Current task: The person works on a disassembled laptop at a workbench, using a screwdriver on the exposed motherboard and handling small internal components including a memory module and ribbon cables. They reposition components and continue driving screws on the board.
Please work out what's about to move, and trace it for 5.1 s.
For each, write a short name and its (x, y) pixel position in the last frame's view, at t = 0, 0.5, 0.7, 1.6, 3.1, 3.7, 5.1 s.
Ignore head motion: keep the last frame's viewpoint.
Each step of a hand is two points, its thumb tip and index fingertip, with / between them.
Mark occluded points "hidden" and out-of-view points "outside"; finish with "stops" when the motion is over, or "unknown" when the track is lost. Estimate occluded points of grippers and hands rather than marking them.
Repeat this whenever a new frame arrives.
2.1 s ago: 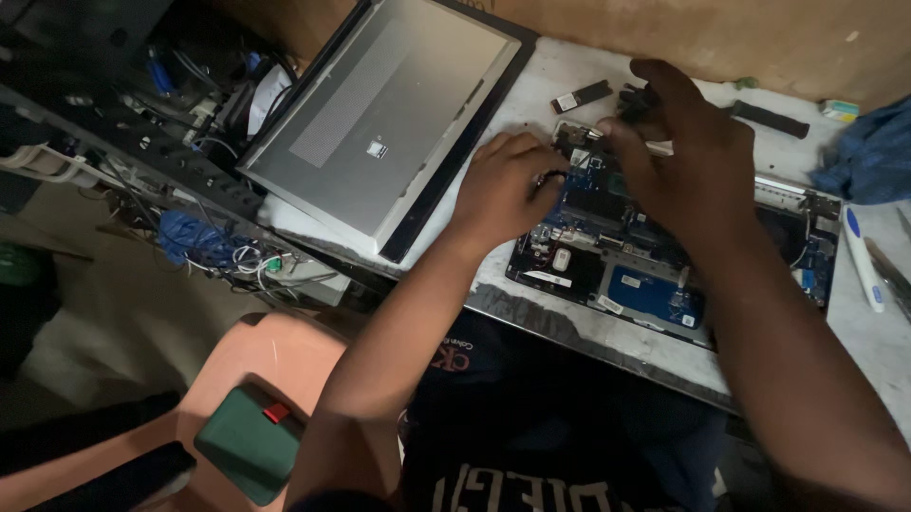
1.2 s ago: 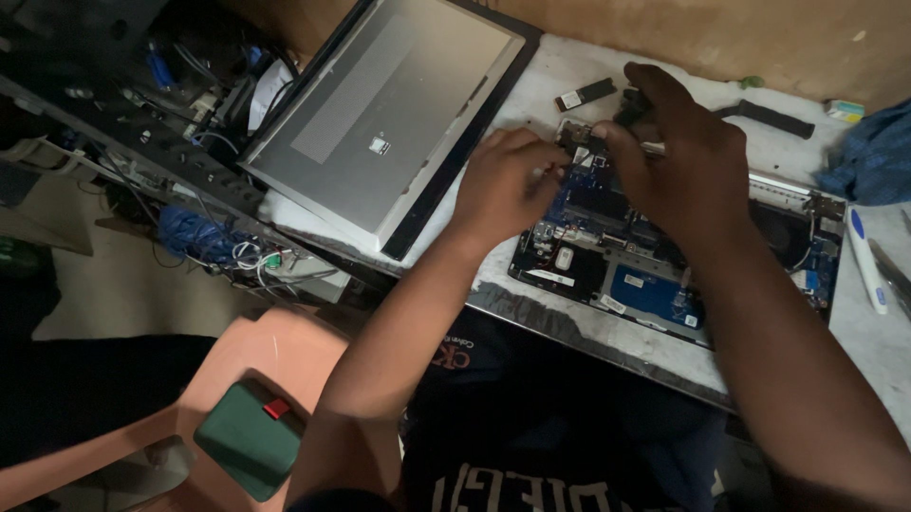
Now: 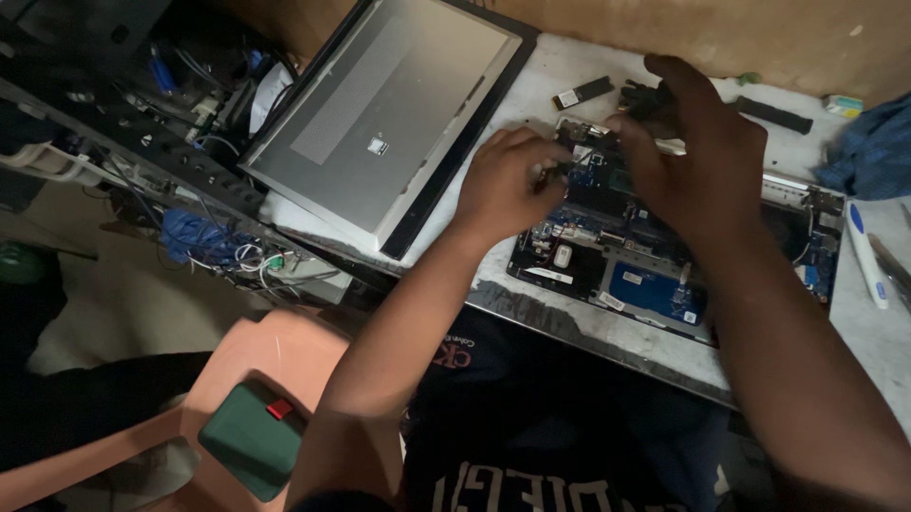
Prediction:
dark-handled precision screwdriver: (631, 118) (636, 114) (636, 114) (625, 126) (623, 137) (618, 143) (630, 129)
left hand: (558, 182)/(565, 160) (558, 177)/(560, 169) (561, 185)/(560, 172) (554, 179)/(551, 174) (553, 181)/(550, 177) (551, 182)/(546, 179) (564, 177)/(563, 169)
right hand: (619, 128)/(657, 69) (625, 128)/(667, 69) (621, 125)/(665, 67) (608, 137)/(655, 81) (612, 153)/(633, 94) (601, 157)/(627, 101) (619, 135)/(659, 82)

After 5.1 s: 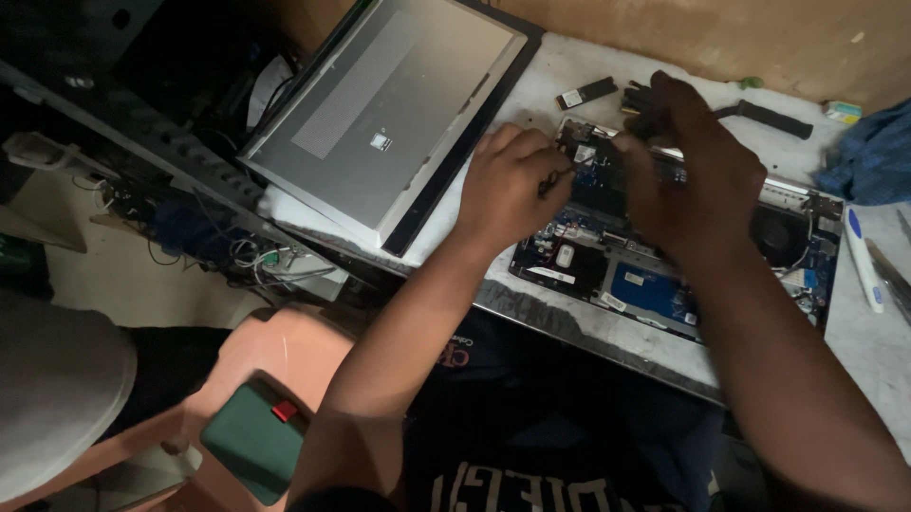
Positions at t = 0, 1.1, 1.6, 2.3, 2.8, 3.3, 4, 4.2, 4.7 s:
dark-handled precision screwdriver: (632, 131) (645, 123) (646, 122) (643, 121) (639, 123) (637, 123) (623, 123) (612, 126) (609, 115)
left hand: (564, 178)/(563, 169) (565, 176)/(566, 167) (562, 161)/(553, 162) (543, 180)/(555, 163) stops
right hand: (621, 136)/(663, 84) (641, 116)/(688, 68) (644, 118)/(693, 67) (635, 126)/(676, 74) (628, 126)/(668, 73) (626, 127)/(664, 73) (617, 129)/(644, 77) (604, 132)/(621, 81) (603, 125)/(609, 67)

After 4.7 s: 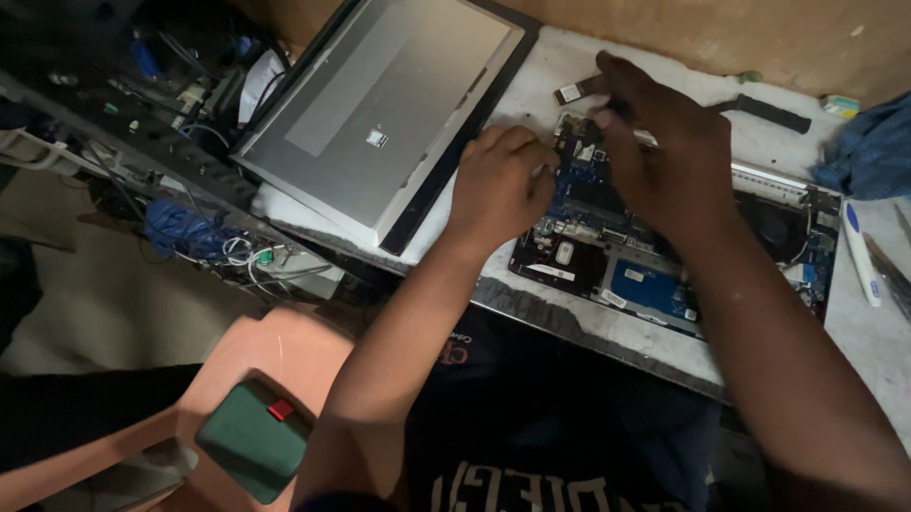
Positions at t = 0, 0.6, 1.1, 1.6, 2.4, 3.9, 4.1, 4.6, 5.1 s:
dark-handled precision screwdriver: (608, 110) (596, 106) (587, 103) (594, 101) (594, 100) (597, 103) (588, 105) (627, 94) (717, 128)
left hand: (544, 176)/(552, 164) (542, 171)/(552, 163) (523, 148)/(537, 123) (530, 154)/(540, 131) (532, 157)/(543, 138) (533, 161)/(542, 140) (533, 160)/(542, 142) (508, 147)/(511, 122) (478, 121)/(475, 99)
right hand: (602, 120)/(608, 61) (584, 116)/(590, 56) (569, 116)/(587, 64) (575, 115)/(599, 59) (606, 113)/(604, 52) (604, 118)/(607, 51) (569, 112)/(591, 53) (604, 105)/(623, 52) (738, 103)/(783, 68)

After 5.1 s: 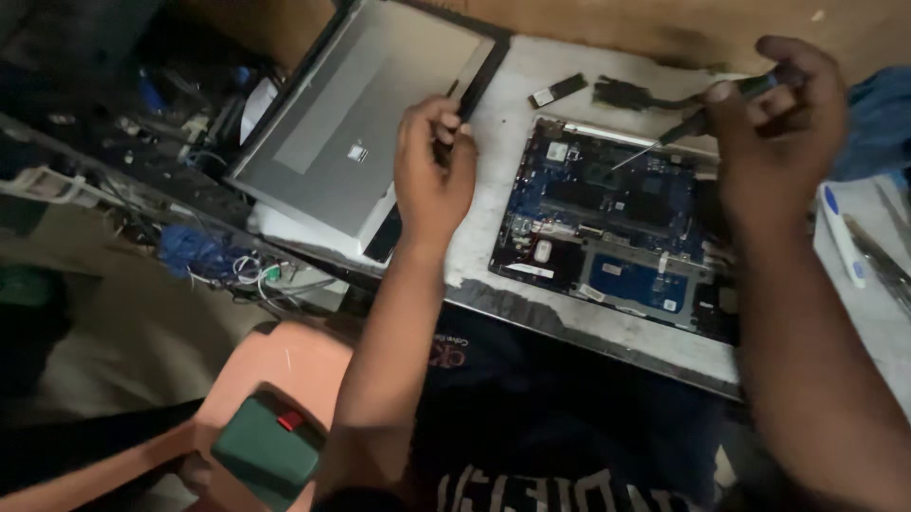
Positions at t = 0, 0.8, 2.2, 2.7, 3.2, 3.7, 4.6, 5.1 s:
dark-handled precision screwdriver: (697, 121) (672, 126) (657, 151) (656, 150) (637, 148) (592, 159) (553, 155) (550, 157)
left hand: (461, 131)/(456, 110) (471, 159)/(463, 149) (534, 200)/(540, 198) (537, 202)/(542, 200) (527, 196)/(528, 192) (513, 211)/(516, 202) (502, 231)/(516, 212) (503, 230)/(517, 210)
right hand: (716, 94)/(756, 57) (668, 116)/(705, 74) (672, 137)/(719, 104) (667, 133)/(716, 109) (650, 141)/(693, 98) (593, 155)/(626, 101) (536, 170)/(560, 99) (534, 173)/(555, 105)

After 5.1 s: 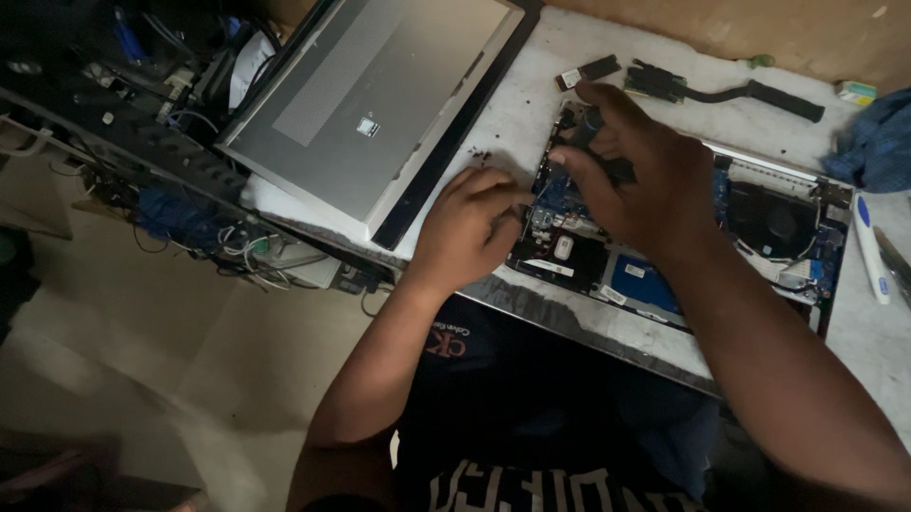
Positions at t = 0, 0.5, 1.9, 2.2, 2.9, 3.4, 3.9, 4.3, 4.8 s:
left hand: (512, 217)/(529, 197) (511, 217)/(529, 195) (514, 219)/(529, 198) (515, 216)/(530, 195) (513, 213)/(533, 196) (513, 214)/(532, 197) (514, 215)/(534, 192) (541, 200)/(546, 164) (552, 174)/(548, 151)
right hand: (553, 160)/(584, 88) (551, 165)/(582, 96) (548, 173)/(575, 102) (549, 170)/(581, 103) (555, 161)/(592, 90) (551, 165)/(588, 101) (544, 171)/(584, 108) (562, 143)/(582, 78) (547, 151)/(575, 96)

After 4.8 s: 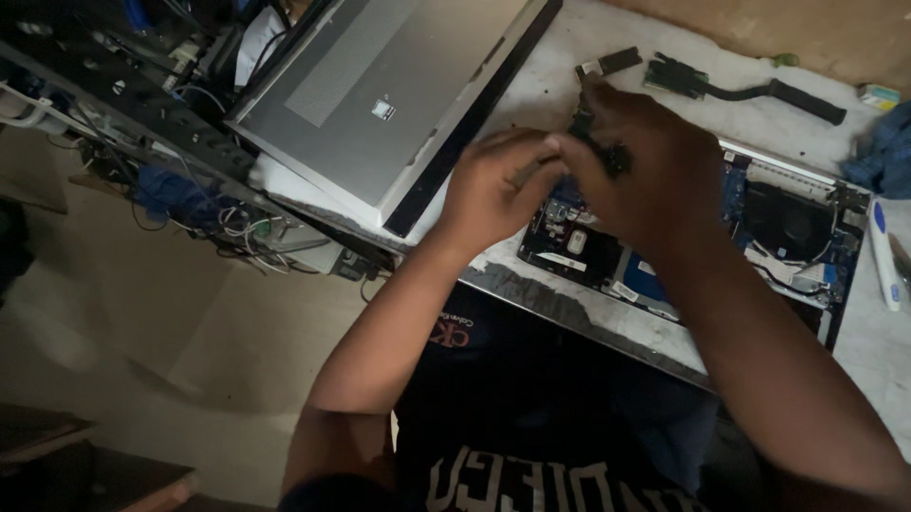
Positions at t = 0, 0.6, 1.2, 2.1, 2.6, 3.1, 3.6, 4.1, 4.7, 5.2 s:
left hand: (564, 168)/(561, 144) (570, 168)/(578, 121) (592, 179)/(580, 117) (583, 155)/(591, 123) (593, 152)/(590, 108) (574, 145)/(590, 109) (586, 153)/(577, 119) (577, 158)/(577, 117) (577, 161)/(587, 108) (572, 159)/(578, 108)
right hand: (561, 144)/(592, 88) (582, 147)/(605, 115) (595, 134)/(609, 100) (589, 142)/(606, 106) (592, 141)/(607, 107) (591, 136)/(610, 105) (591, 140)/(611, 108) (594, 144)/(602, 108) (595, 140)/(609, 103) (593, 138)/(609, 104)

